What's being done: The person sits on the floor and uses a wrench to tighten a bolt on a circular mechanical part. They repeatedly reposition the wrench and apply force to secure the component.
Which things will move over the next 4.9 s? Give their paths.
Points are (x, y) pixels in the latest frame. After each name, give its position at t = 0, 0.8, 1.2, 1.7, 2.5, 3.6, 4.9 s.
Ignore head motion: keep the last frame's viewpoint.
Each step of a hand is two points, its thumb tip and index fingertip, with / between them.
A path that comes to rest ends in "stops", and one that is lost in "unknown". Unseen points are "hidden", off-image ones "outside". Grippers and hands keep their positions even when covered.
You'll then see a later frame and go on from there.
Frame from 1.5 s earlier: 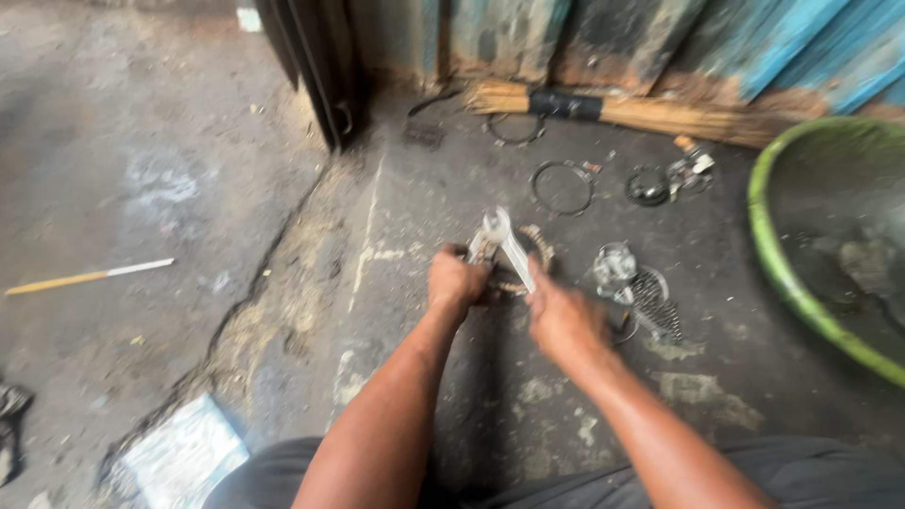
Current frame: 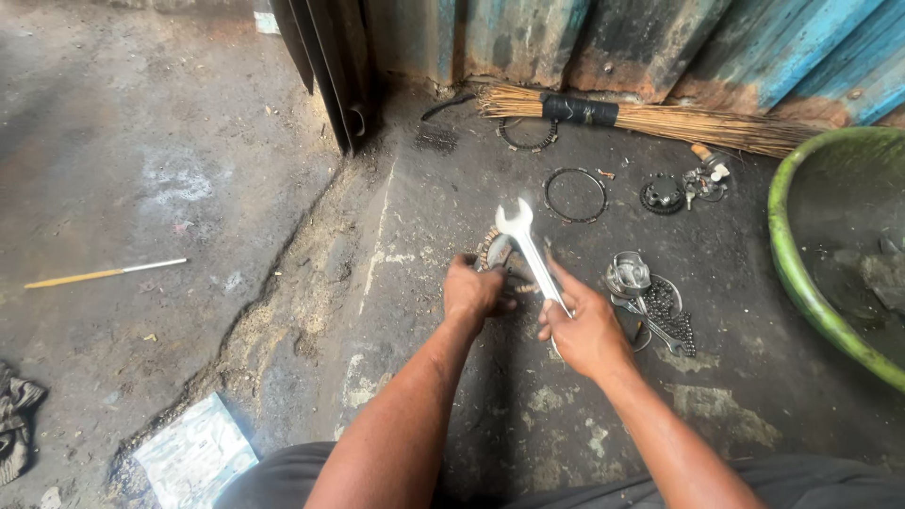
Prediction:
silver open-end wrench: (537, 264) (581, 273) (583, 283) (540, 275) (532, 276) (550, 236) (536, 254)
clutch plate ring with tan pads: (509, 260) (505, 228) (495, 235) (510, 273) stops
left hand: (502, 271)/(475, 259) (469, 224)/(479, 222) (464, 237)/(460, 234) (479, 275)/(478, 254) stops
right hand: (548, 306)/(547, 255) (559, 305)/(596, 253) (574, 297)/(574, 279) (558, 316)/(558, 280) (546, 313)/(550, 276) (556, 286)/(573, 238) (554, 300)/(562, 256)

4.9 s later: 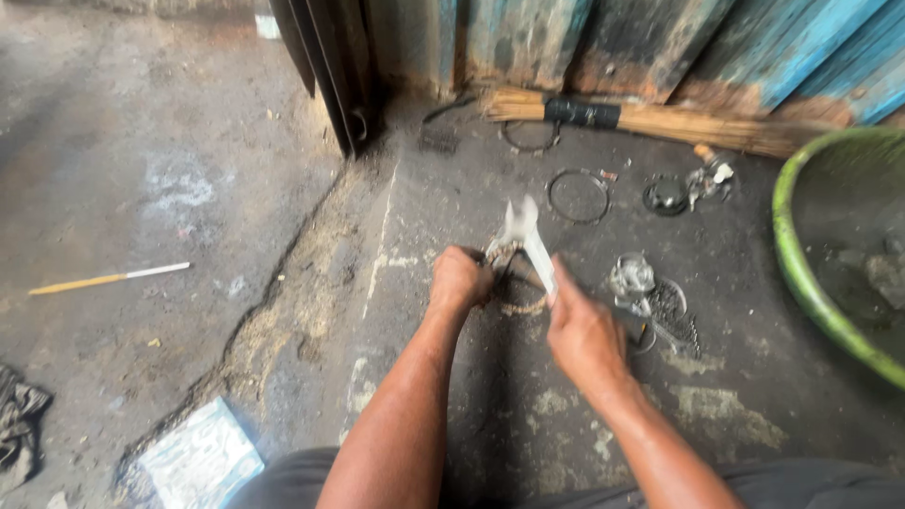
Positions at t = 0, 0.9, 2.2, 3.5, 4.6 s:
silver open-end wrench: (539, 256) (547, 253) (546, 284) (549, 257) (530, 274)
clutch plate ring with tan pads: (519, 276) (519, 277) (476, 273) stops
left hand: (486, 273)/(482, 261) (485, 271)/(482, 258) (449, 242)/(448, 242) stops
right hand: (557, 302)/(565, 258) (561, 302)/(573, 261) (554, 311)/(554, 276) (562, 294)/(567, 253) (554, 306)/(552, 267)

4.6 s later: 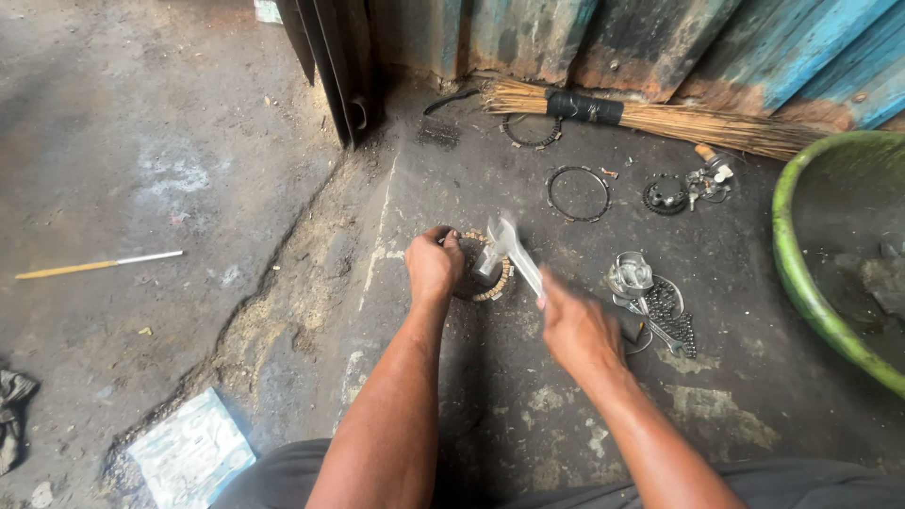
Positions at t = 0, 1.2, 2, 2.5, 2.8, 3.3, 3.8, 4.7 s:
silver open-end wrench: (527, 270) (544, 242) (532, 265) (544, 259) (536, 261) (528, 278) (543, 256) (530, 277)
right hand: (551, 303)/(549, 264) (559, 285)/(565, 253) (551, 292)/(550, 264) (562, 297)/(567, 272) (558, 299)/(557, 273) (545, 311)/(550, 284) (560, 293)/(562, 265) (543, 303)/(546, 276)

